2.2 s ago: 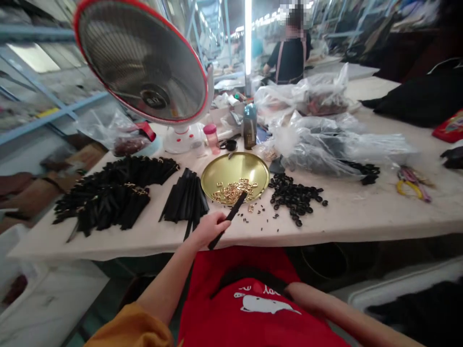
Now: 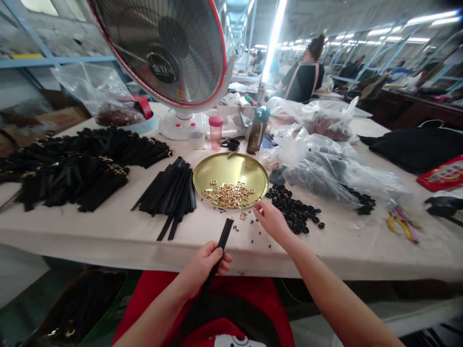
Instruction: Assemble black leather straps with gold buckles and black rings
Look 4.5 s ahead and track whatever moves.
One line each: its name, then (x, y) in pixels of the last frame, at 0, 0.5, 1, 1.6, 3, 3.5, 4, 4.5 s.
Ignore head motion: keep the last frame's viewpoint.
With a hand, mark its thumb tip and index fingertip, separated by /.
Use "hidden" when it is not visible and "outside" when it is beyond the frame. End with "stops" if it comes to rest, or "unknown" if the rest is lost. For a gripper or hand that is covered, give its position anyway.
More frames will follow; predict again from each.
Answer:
black leather strap: (218, 254) (212, 260) (211, 231) (211, 242) (221, 258) (220, 257) (224, 260) (228, 259)
gold buckle: hidden hidden (220, 232) (221, 246) (235, 248) (222, 256) (221, 263) (223, 259)
left hand: (226, 250)/(226, 256) (217, 254)/(217, 260) (217, 233)/(215, 238) (219, 245)/(216, 252) (213, 263)/(219, 266) (220, 262)/(223, 265) (221, 264)/(219, 271) (229, 262)/(218, 271)
right hand: (256, 210)/(253, 208) (244, 204)/(247, 203) (218, 234)/(222, 233) (222, 248)/(222, 240) (237, 248)/(237, 242) (226, 252)/(227, 251) (228, 257)/(228, 261) (230, 261)/(232, 262)

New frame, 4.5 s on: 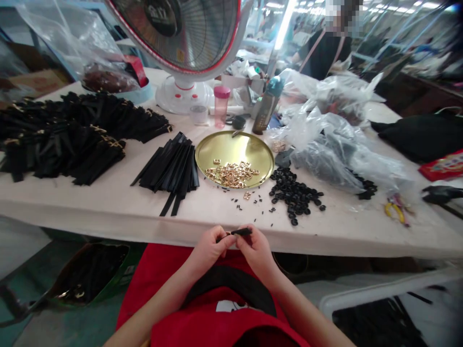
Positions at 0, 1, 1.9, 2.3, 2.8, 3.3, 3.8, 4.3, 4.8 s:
black leather strap: (234, 233) (240, 213) (232, 230) (241, 232) (230, 238) (235, 240) (239, 246) (239, 240) (238, 242)
gold buckle: (229, 233) hidden (232, 231) (234, 232) (246, 232) (251, 235) (253, 245) (254, 239) (255, 240)
small black ring: hidden (254, 208) (240, 225) hidden hidden hidden hidden hidden hidden
left hand: (236, 236)/(224, 244) (241, 216)/(241, 221) (232, 235)/(237, 228) (233, 234)/(227, 231) (232, 242)/(232, 242) (236, 248)/(237, 241) (238, 250)/(240, 249) (240, 247)/(245, 241) (241, 249)/(234, 258)
right hand: (237, 235)/(238, 237) (257, 206)/(256, 212) (241, 225)/(240, 225) (246, 225)/(240, 228) (242, 233)/(242, 239) (238, 234)/(241, 234) (241, 246)/(240, 247) (245, 235)/(246, 238) (245, 238)/(246, 241)

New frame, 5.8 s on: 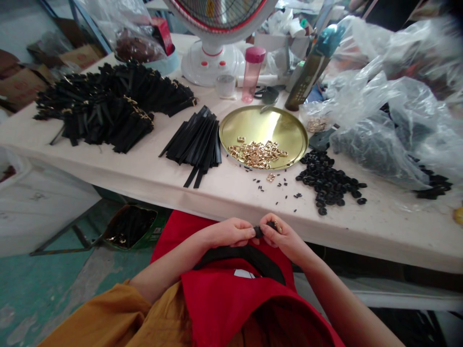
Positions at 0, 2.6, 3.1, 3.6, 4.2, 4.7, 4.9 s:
black leather strap: (258, 232) hidden hidden (274, 211) (279, 212) (281, 211) (275, 203)
gold buckle: (274, 226) hidden hidden hidden (292, 214) (285, 202) (283, 197)

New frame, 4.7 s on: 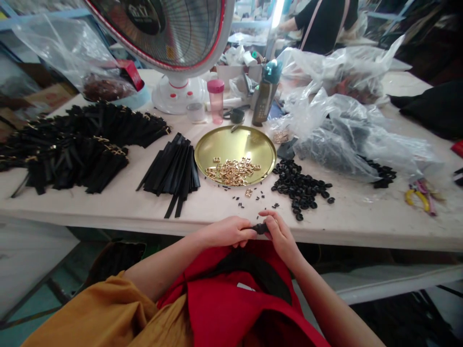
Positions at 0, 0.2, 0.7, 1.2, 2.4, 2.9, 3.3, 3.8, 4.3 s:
black leather strap: (259, 228) (252, 221) (236, 208) stops
black leather strap: hidden hidden (175, 181) (184, 178) hidden hidden hidden (238, 217) (235, 211)
gold buckle: (267, 213) (264, 208) (259, 199) (261, 200) hidden hidden (260, 201) stops
left hand: (258, 235)/(251, 243) (253, 223)/(247, 232) (183, 175)/(182, 174) (186, 174)/(183, 177) unknown
right hand: (263, 220)/(256, 218) (255, 211)/(251, 211) (258, 200)/(262, 196) (259, 204)/(259, 200) unknown

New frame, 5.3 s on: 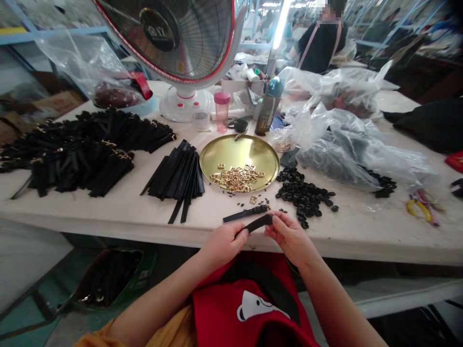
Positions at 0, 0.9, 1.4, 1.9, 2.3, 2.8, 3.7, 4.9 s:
black leather strap: (250, 227) (248, 233) (240, 214) (228, 206) (225, 202) (237, 220) (250, 227) (250, 224)
gold buckle: hidden hidden hidden hidden (246, 186) (252, 219) (247, 228) hidden
small black ring: (270, 219) (262, 227) (249, 212) hidden hidden hidden hidden hidden
left hand: (248, 233)/(249, 241) (243, 237)/(246, 246) (239, 216)/(240, 222) (226, 207)/(226, 219) (235, 205)/(233, 206) (248, 222)/(244, 227) (251, 234)/(251, 235) (253, 228)/(244, 233)
right hand: (274, 217)/(270, 214) (262, 225)/(260, 225) (248, 209)/(246, 214) (243, 179)/(243, 177) (243, 184)/(245, 190) (251, 223)/(252, 219) (251, 230)/(249, 228) (257, 227)/(253, 230)

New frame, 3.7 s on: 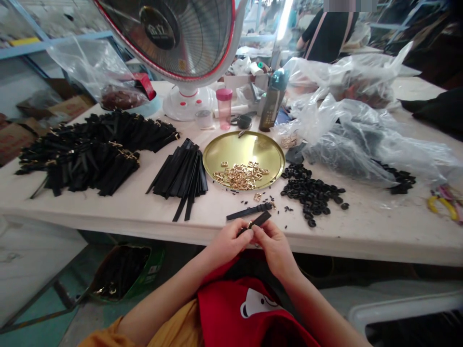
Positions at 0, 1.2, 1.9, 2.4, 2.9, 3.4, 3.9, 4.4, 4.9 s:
black leather strap: (252, 226) (252, 222) (251, 214) (238, 205) (245, 216) (243, 225) (249, 208) (246, 209) (249, 224)
gold buckle: (250, 226) hidden (249, 213) hidden hidden hidden hidden hidden hidden
small black ring: hidden hidden hidden hidden hidden (288, 190) (262, 200) (255, 204) (257, 220)
left hand: (253, 232)/(253, 233) (256, 226)/(246, 231) (253, 217)/(249, 225) (239, 207)/(241, 210) (246, 216)/(247, 220) (246, 225)/(247, 227) (250, 211)/(251, 213) (248, 212)/(250, 215) (246, 226)/(250, 229)
right hand: (253, 228)/(252, 226) (259, 225)/(256, 228) (256, 217)/(251, 213) (286, 185)/(285, 184) (285, 184)/(286, 184) (289, 187)/(289, 187) (264, 207)/(265, 204) (259, 204)/(261, 206) (261, 218)/(261, 217)

